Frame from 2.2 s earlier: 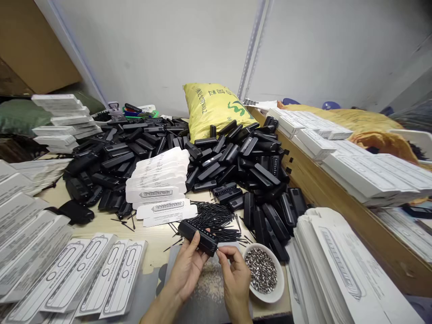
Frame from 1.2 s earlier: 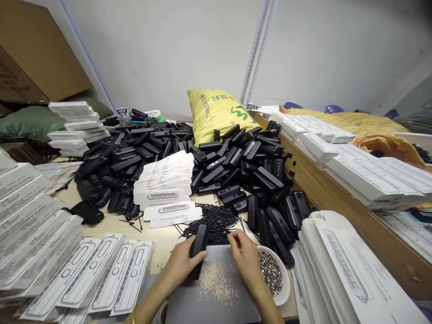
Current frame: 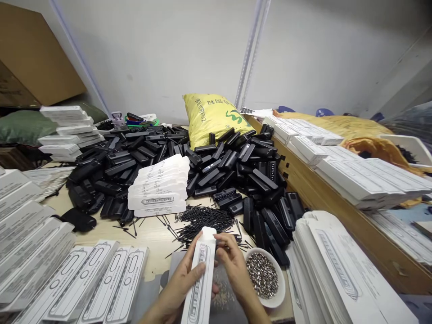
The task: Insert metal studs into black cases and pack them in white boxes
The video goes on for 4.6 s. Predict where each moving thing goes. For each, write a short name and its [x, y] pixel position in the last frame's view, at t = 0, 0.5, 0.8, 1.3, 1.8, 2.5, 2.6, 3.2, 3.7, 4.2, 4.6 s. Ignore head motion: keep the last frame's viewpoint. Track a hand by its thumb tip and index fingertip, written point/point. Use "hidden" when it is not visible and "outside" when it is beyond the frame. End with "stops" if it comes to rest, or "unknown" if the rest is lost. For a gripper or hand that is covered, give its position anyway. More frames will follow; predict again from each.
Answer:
black plastic case: [204, 252] [204, 252] [204, 252] [204, 252] [202, 254] [192, 240] [193, 242] [204, 243] hidden hidden hidden
white printed box: [200, 279] [204, 295] [210, 298] [213, 302] [183, 262] [191, 245] [192, 247] [203, 247] [206, 251] [199, 245] [110, 281]
left hand: [208, 259]/[201, 237] [211, 263]/[191, 240] [218, 270]/[201, 240] [212, 301]/[207, 255] [196, 278]/[184, 249] [197, 250]/[187, 226] [199, 251]/[188, 227] [203, 255]/[199, 223] [208, 264]/[207, 240] [207, 255]/[196, 230] [153, 255]/[142, 243]
right hand: [217, 248]/[213, 240] [218, 248]/[216, 254] [214, 242]/[215, 248] [226, 264]/[224, 265] [199, 259]/[190, 246] [225, 229]/[223, 230] [229, 235]/[227, 236] [223, 226]/[221, 215] [203, 239]/[207, 230] [203, 252]/[196, 247] [237, 259]/[231, 251]

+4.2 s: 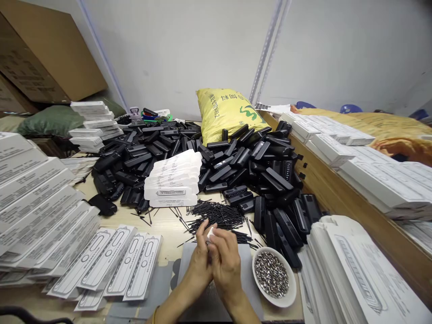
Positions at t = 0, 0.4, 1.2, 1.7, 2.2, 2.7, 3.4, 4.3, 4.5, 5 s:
white printed box: [211, 238] [129, 262] [125, 259] stops
black plastic case: [240, 198] [240, 198] [244, 195] [238, 198] [218, 227] [221, 227] [230, 231] [235, 232] stops
white printed box: hidden hidden hidden hidden [173, 192] [173, 192] [170, 194] [181, 206] [184, 207] [215, 260]
small metal stud: hidden hidden hidden [259, 240] [233, 239] [231, 247] hidden hidden hidden hidden
left hand: [217, 248]/[207, 223] [166, 243]/[155, 231] [237, 199]/[234, 192] [233, 205]/[229, 197] [210, 217]/[211, 214] [208, 221]/[208, 217] [187, 200]/[187, 184] [186, 208]/[184, 205] [190, 202]/[188, 202] [223, 241]/[223, 222]
right hand: [214, 244]/[207, 240] [247, 255]/[240, 246] [269, 262]/[266, 265] [264, 248]/[260, 247] [237, 242]/[234, 244] [233, 245]/[233, 251] [225, 225]/[224, 230] [201, 214]/[200, 209] [209, 205]/[208, 206] [236, 221]/[237, 222]

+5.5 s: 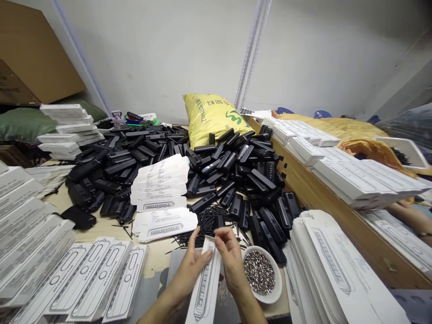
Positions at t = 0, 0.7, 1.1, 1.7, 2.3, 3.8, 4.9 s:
black plastic case: [219, 224] [219, 224] [218, 229] [191, 240] [206, 240] hidden hidden
white printed box: [205, 286] [212, 279] [181, 250] [188, 248] [207, 240] [215, 244] [96, 269]
left hand: [214, 250]/[197, 230] [214, 296]/[210, 249] [190, 252]/[179, 234] [197, 253]/[189, 226] [210, 249]/[204, 220] [218, 250]/[213, 222] [157, 233]/[160, 217]
right hand: [217, 237]/[217, 234] [226, 239]/[220, 242] [224, 237]/[223, 224] [222, 235]/[220, 238] [226, 231]/[218, 238] [219, 233]/[213, 232] [254, 261]/[250, 264]

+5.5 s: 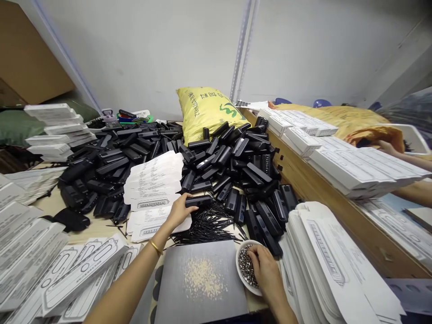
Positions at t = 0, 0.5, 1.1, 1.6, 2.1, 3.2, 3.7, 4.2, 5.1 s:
black plastic case: [198, 202] [196, 230] [196, 237] [193, 235] hidden [206, 220] stops
small bunch of flat white boxes: [152, 225] [152, 225] [152, 225] [152, 225] [152, 225] [155, 221] [159, 218] [160, 220] [158, 217]
left hand: [196, 207]/[194, 199] [191, 222]/[191, 216] [191, 229]/[194, 224] [189, 231]/[187, 221] unknown
right hand: [252, 252]/[250, 257] [223, 245]/[224, 245] [222, 249]/[217, 251] [221, 251]/[216, 255] [249, 249]/[246, 246] [178, 229]/[182, 222] [187, 223]/[190, 208] [201, 218]/[199, 219] [204, 221]/[201, 223]

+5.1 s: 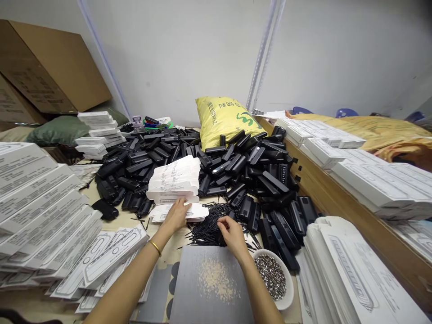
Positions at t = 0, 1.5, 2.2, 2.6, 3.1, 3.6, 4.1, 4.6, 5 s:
stack of flat white boxes: [174, 180] [175, 180] [177, 181] [175, 182] [173, 185] [174, 188] [177, 189] [166, 180] [180, 190]
small bunch of flat white boxes: [179, 212] [179, 212] [166, 216] [168, 208] [167, 203] [167, 202] hidden hidden hidden
left hand: [182, 218]/[191, 205] [178, 204]/[181, 180] [179, 182]/[175, 163] [178, 180]/[176, 170] [176, 178]/[177, 171] [178, 185]/[180, 178] [175, 201]/[181, 181] [169, 184]/[169, 170] [183, 203]/[185, 188]
right hand: [219, 223]/[216, 224] [206, 221]/[202, 223] [181, 220]/[180, 214] [182, 213]/[181, 214] [183, 203]/[180, 203] [186, 202]/[183, 198] [188, 194]/[185, 192] [196, 198]/[195, 196] [185, 187]/[192, 182]

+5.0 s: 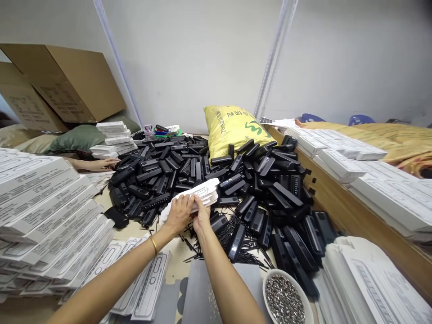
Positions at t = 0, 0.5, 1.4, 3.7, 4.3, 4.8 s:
stack of flat white boxes: [191, 200] [193, 204] [189, 203] hidden [181, 213] [188, 204]
small bunch of flat white boxes: hidden hidden hidden [193, 217] [223, 207] [241, 210]
left hand: [194, 213]/[196, 197] [195, 199]/[197, 198] [187, 207]/[188, 192] unknown
right hand: [197, 196]/[203, 191] [202, 199]/[202, 193] [187, 214]/[201, 191] [196, 209]/[192, 211] [246, 187]/[243, 190] [273, 203]/[270, 206]

